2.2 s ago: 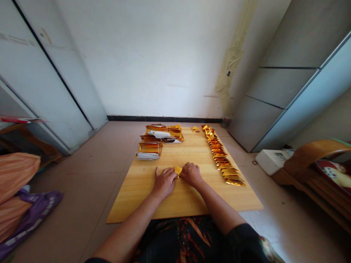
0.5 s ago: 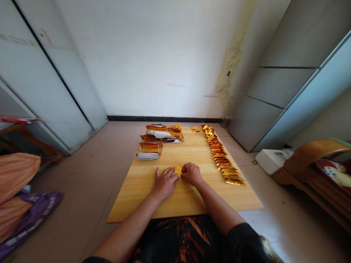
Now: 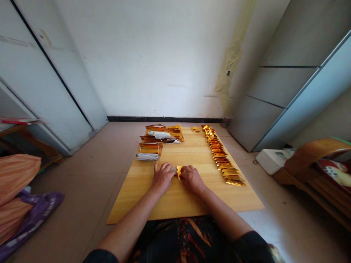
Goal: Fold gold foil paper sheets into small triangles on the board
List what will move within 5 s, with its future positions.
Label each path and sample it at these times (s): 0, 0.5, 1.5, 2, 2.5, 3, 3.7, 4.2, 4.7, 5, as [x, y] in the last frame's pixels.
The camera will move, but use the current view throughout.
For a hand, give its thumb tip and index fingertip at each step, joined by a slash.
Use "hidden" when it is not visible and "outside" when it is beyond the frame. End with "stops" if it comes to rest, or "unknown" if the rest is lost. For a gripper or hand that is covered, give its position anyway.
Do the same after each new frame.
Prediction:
small gold foil paper sheet: [178, 171] [178, 173] [177, 173] [176, 173] [176, 173] [176, 172] [176, 172] [176, 173] [185, 167] [184, 167]
left hand: [172, 174]/[176, 175] [176, 177]/[177, 179] [175, 178]/[176, 180] [173, 178]/[175, 180] [172, 179]/[173, 182] [171, 180]/[173, 182] [170, 181]/[177, 179] [173, 180]/[177, 180] [182, 174]/[185, 176] [181, 175]/[185, 175]
right hand: [181, 177]/[179, 180] [180, 181]/[177, 182] [178, 179]/[177, 179] [179, 176]/[179, 178] [179, 174]/[180, 177] [180, 172]/[180, 175] [180, 173]/[180, 176] [180, 173]/[181, 175] [189, 168]/[189, 170] [188, 169]/[188, 170]

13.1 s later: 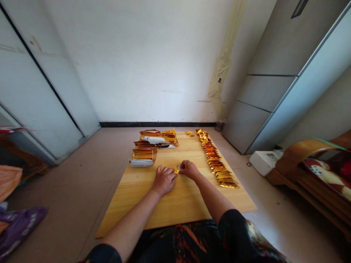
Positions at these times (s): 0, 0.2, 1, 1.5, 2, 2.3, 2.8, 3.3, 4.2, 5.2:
right hand: [182, 171]/[181, 168] [184, 168]/[180, 167] [182, 174]/[181, 175] [181, 172]/[181, 175] [185, 171]/[182, 169] [183, 173]/[175, 169] [178, 174]/[174, 174] [180, 175]/[176, 176] [181, 175]/[178, 176] [178, 177]/[180, 178]

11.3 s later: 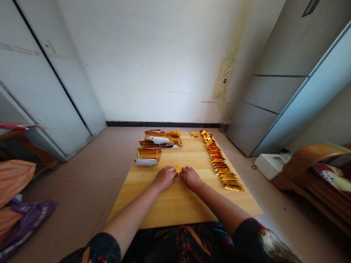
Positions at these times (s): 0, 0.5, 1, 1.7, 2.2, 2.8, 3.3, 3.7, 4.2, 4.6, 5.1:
left hand: [176, 175]/[178, 177] [174, 174]/[177, 176] [174, 174]/[177, 175] [175, 171]/[176, 174] [174, 170]/[175, 172] [174, 168]/[173, 170] [175, 168]/[173, 170] [174, 167]/[174, 170] [175, 168]/[179, 169] stops
right hand: [182, 176]/[181, 177] [178, 175]/[181, 175] [178, 177]/[179, 177] [181, 174]/[182, 174] [183, 169]/[183, 171] [182, 167]/[183, 169] [182, 167]/[182, 167] [182, 168]/[183, 167] [184, 168]/[186, 167] [179, 169]/[183, 167] [179, 169]/[184, 166]

